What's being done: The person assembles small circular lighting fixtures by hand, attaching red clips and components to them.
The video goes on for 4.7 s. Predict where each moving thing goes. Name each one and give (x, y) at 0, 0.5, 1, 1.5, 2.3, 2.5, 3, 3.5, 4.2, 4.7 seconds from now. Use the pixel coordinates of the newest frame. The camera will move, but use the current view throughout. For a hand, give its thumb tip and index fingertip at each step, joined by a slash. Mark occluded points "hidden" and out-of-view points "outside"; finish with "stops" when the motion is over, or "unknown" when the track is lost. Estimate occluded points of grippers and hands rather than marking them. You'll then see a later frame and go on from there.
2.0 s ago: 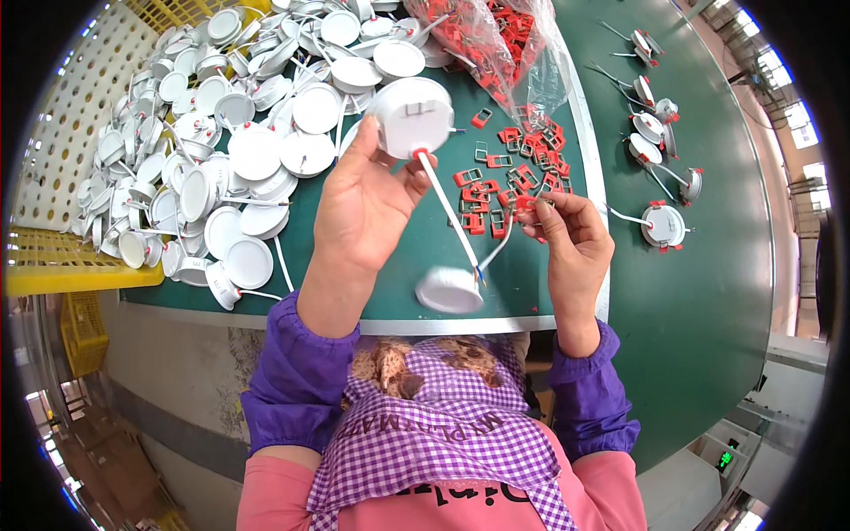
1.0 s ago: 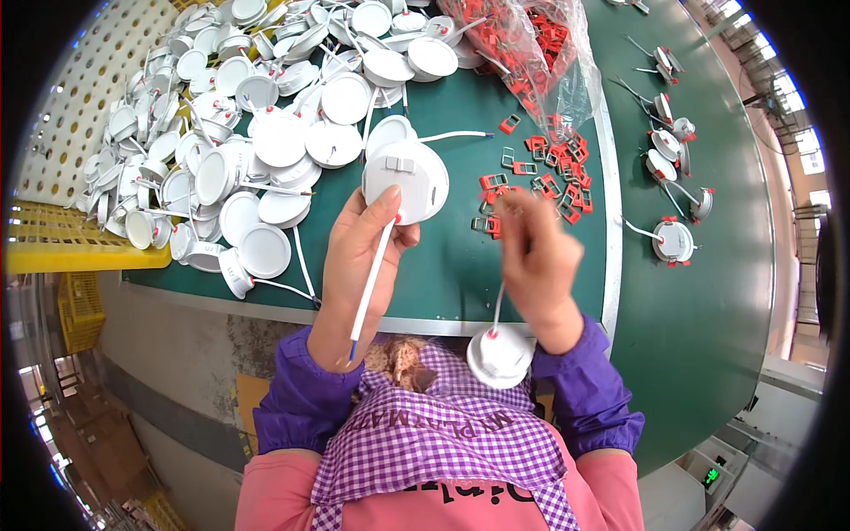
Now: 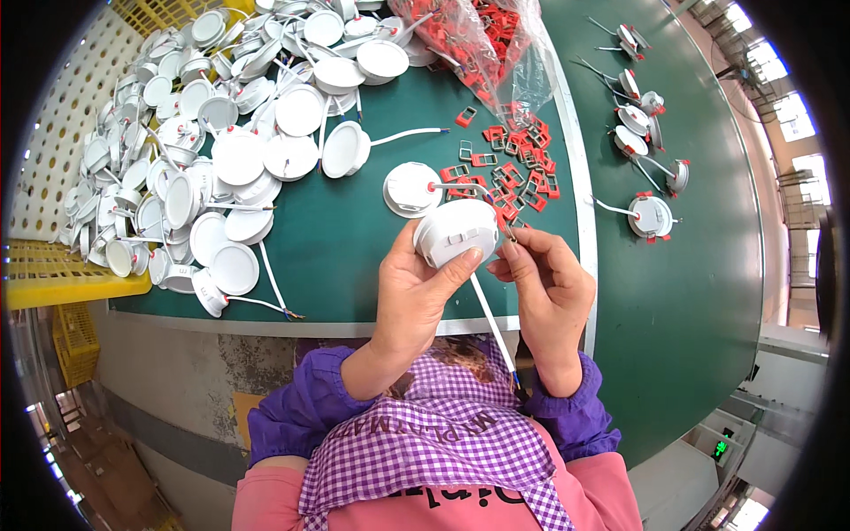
white round downlight with cable: (457, 234) (496, 240) (514, 239) (513, 241) (517, 257) (522, 278) (488, 263) (479, 280) (471, 267) (477, 275)
red spring clip: (503, 226) (538, 235) (534, 236) (532, 236) (537, 255) (547, 275) (508, 269) hidden hidden hidden
red spring clip: hidden hidden hidden hidden (525, 229) (525, 229) (524, 228) (515, 236) (497, 250) (502, 261)
left hand: (475, 253)/(457, 215) (500, 260)/(486, 223) (514, 259)/(503, 229) (510, 259)/(500, 232) (517, 277)/(510, 254) (523, 297)/(519, 277) (477, 279)/(472, 253) (475, 280)/(481, 260) (491, 283)/(478, 250) (493, 288)/(488, 257)
right hand: (510, 248)/(510, 234) (554, 250)/(558, 231) (533, 264)/(540, 253) (533, 264)/(537, 250) (532, 278)/(550, 241) (538, 298)/(551, 263) (515, 229)/(524, 226) (528, 253)/(538, 254) (513, 275)/(512, 260) (512, 286)/(511, 269)

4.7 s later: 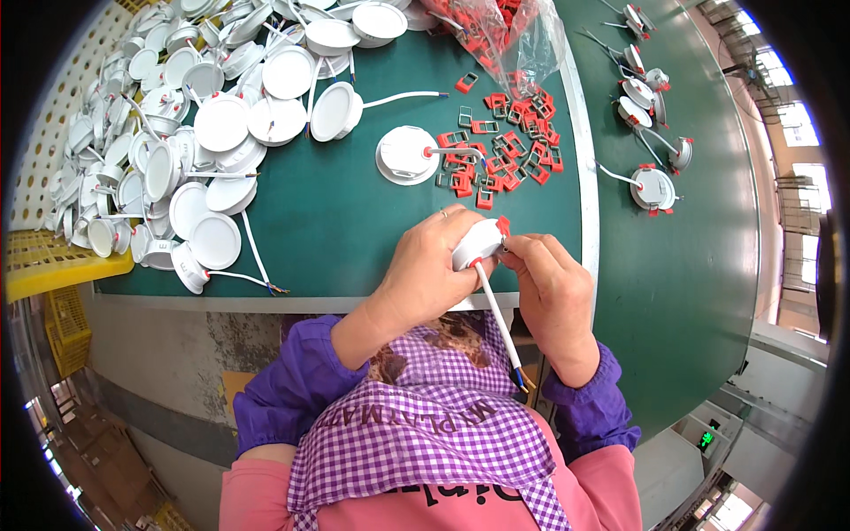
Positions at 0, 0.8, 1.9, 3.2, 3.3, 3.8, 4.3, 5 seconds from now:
white round downlight with cable: (478, 244) (542, 256) (640, 166) stops
white round downlight with cable: (408, 155) (408, 155) (411, 195) (440, 231) (445, 246) (428, 245) (397, 219) (425, 225)
red spring clip: (503, 231) (568, 236) hidden hidden hidden hidden hidden hidden
red spring clip: hidden hidden (489, 165) (485, 225) (489, 241) (468, 239) (404, 257) hidden
red spring clip: hidden hidden hidden (476, 186) (476, 186) (476, 186) (476, 189) (451, 210)
left hand: (491, 261)/(487, 228) (506, 276)/(510, 235) (423, 185)/(405, 168) (456, 243)/(444, 214) (456, 263)/(448, 235) (435, 263)/(425, 232) (389, 220)/(393, 193) (445, 243)/(430, 214)
right hand: (512, 260)/(512, 241) (574, 260)/(571, 235) (496, 182)/(501, 172) (470, 252)/(487, 206) (471, 270)/(482, 224) (455, 265)/(465, 227) (483, 200)/(488, 179) (467, 237)/(473, 225)

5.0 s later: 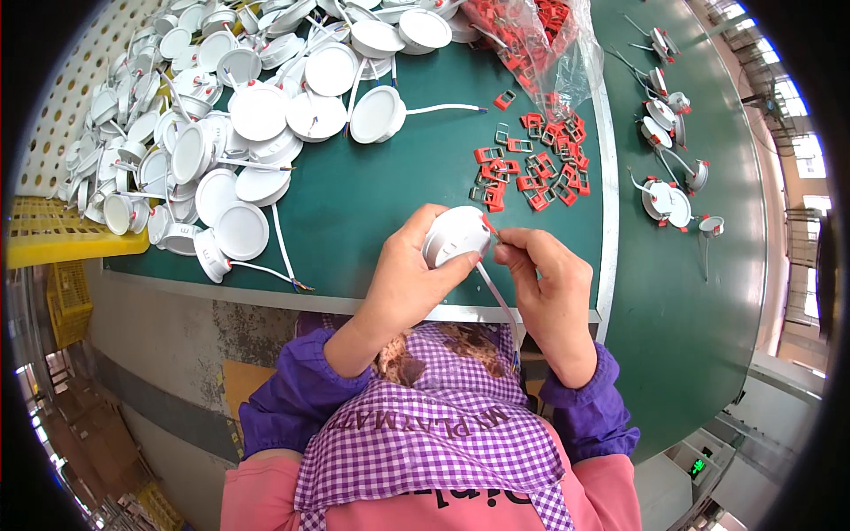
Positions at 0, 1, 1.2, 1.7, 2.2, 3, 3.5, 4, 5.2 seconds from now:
white round downlight with cable: (458, 238) (477, 232) (481, 233) (482, 238) (515, 249) (538, 257) (579, 267) (650, 217) (687, 235)
white round downlight with cable: (377, 114) (377, 114) (377, 114) (377, 114) (377, 114) (377, 114) (377, 114) (377, 114) (449, 205)
red spring clip: (489, 226) (502, 217) (503, 220) (519, 229) (543, 236) (529, 260) (525, 271) (629, 194) hidden
left hand: (477, 257)/(464, 227) (489, 249)/(480, 219) (485, 247)/(482, 216) (505, 267)/(498, 239) (530, 281)/(523, 251) (501, 305)/(505, 259) (510, 306)/(510, 267) (393, 153)/(399, 101) (448, 211)/(442, 188)
right hand: (499, 253)/(506, 242) (513, 249)/(515, 231) (509, 251)/(510, 236) (512, 259)/(532, 213) (541, 264)/(550, 224) (527, 280)/(528, 250) (526, 257)/(528, 259) (660, 245)/(648, 236) (502, 195)/(509, 178)

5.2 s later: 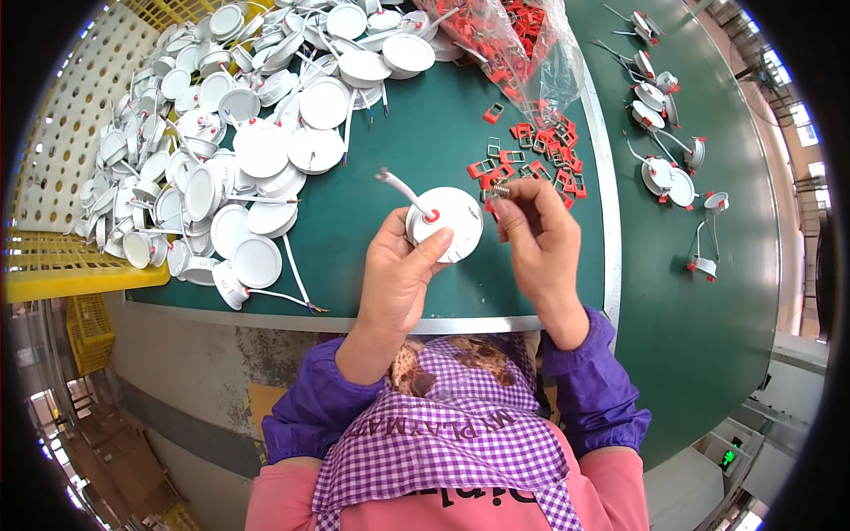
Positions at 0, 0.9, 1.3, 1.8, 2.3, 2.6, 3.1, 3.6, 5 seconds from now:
white round downlight with cable: (445, 224) (445, 228) (447, 225) (452, 228) (461, 250) (464, 268) (440, 263) (443, 259) (460, 272)
red spring clip: (495, 196) (486, 217) (480, 209) (486, 213) (499, 231) (499, 252) hidden hidden hidden
red spring clip: hidden hidden hidden hidden hidden hidden hidden (481, 219) (489, 244)
left hand: (445, 230)/(438, 208) (456, 230)/(439, 211) (459, 233)/(442, 209) (464, 243)/(453, 213) (470, 267)/(459, 237) (473, 291)/(466, 259) (435, 263)/(433, 237) (451, 264)/(446, 235) (467, 285)/(470, 253)
right hand: (496, 210)/(500, 192) (497, 217)/(502, 205) (497, 226)/(501, 216) (489, 238)/(494, 228) (493, 260)/(509, 215) (494, 275)/(498, 243) (492, 201)/(491, 190) (488, 224)/(487, 219) (505, 250)/(499, 236)

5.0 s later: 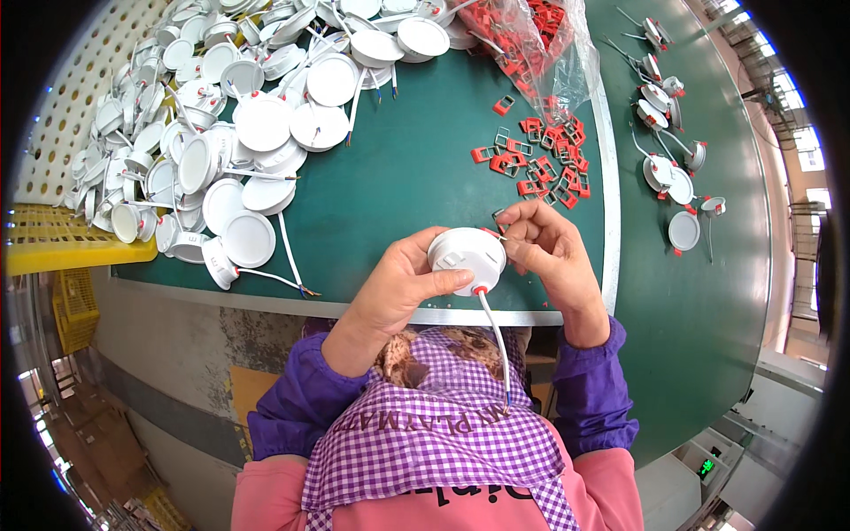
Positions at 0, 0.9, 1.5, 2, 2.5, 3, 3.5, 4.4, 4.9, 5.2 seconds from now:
white round downlight with cable: (466, 260) (442, 243) (449, 248) (510, 249) (667, 196) stops
white round downlight with cable: (422, 38) (422, 38) (422, 38) (422, 38) (422, 38) (419, 54) (462, 199) (478, 232) (480, 270) (468, 265)
red spring clip: (493, 235) (483, 225) (502, 232) (543, 233) hidden hidden hidden hidden hidden hidden
red spring clip: (502, 218) (502, 218) (502, 218) (502, 218) (502, 218) (516, 220) (531, 185) (513, 210) (513, 250) (505, 249)
left hand: (469, 275)/(473, 243) (467, 257)/(460, 225) (476, 268)/(473, 240) (509, 273)/(511, 237) (419, 50)/(428, 28) (433, 71)/(419, 39) (459, 203)/(456, 176) (489, 250)/(487, 224) (490, 290)/(490, 263) (487, 289)/(486, 261)
right hand: (509, 242)/(504, 228) (497, 256)/(493, 236) (494, 259)/(510, 230) (541, 259)/(540, 229) (537, 232)/(540, 217) (516, 218)/(521, 208) (545, 183)/(546, 175) (512, 241)/(525, 208) (512, 271)/(511, 242) (499, 278)/(511, 233)

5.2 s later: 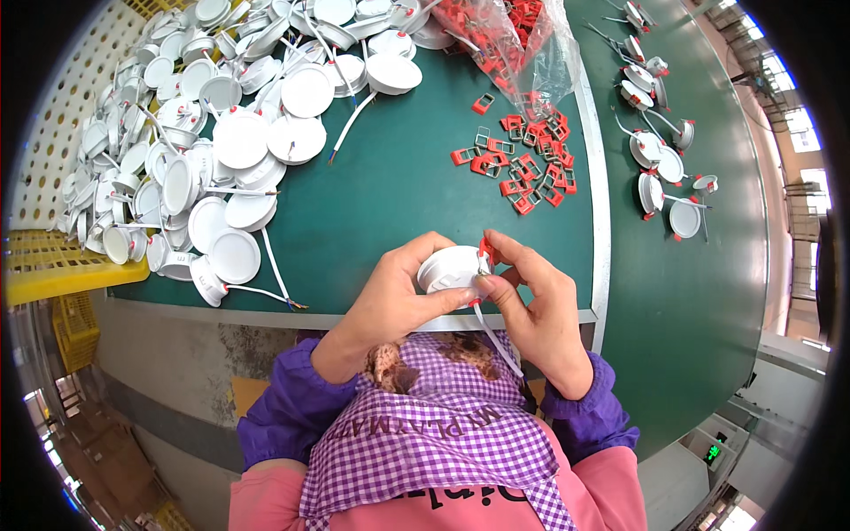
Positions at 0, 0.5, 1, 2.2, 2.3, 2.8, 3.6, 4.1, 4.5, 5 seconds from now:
white round downlight with cable: (452, 271) (447, 272) (414, 244) (429, 223) (429, 223) (432, 231) (668, 170) stops
white round downlight with cable: (393, 73) (393, 73) (393, 73) (393, 73) (393, 73) (393, 73) (384, 56) (383, 68) (393, 190) (403, 195)
red spring clip: (486, 254) (481, 258) (423, 217) (397, 243) (397, 243) (395, 245) hidden hidden hidden hidden
red spring clip: hidden hidden (487, 164) (466, 208) (466, 208) (474, 208) hidden hidden hidden hidden
red spring clip: (465, 155) (465, 155) (465, 155) (465, 155) (465, 155) (465, 155) (465, 155) (464, 155) (459, 149) (448, 181)
left hand: (471, 294)/(469, 265) (465, 302)/(460, 272) (424, 244)/(414, 196) (440, 242)/(428, 206) (439, 242)/(428, 206) (440, 253)/(428, 218) (380, 86)/(401, 45) (395, 89)/(385, 66) (402, 200)/(390, 179) (423, 208)/(401, 180)
right hand: (483, 283)/(493, 236) (475, 289)/(487, 238) (494, 179)/(501, 164) (472, 236)/(479, 227) (472, 236)/(478, 227) (469, 236)/(481, 215) (645, 198)/(637, 189) (478, 158)/(477, 145) (467, 166)/(473, 164) (462, 203)/(468, 188)

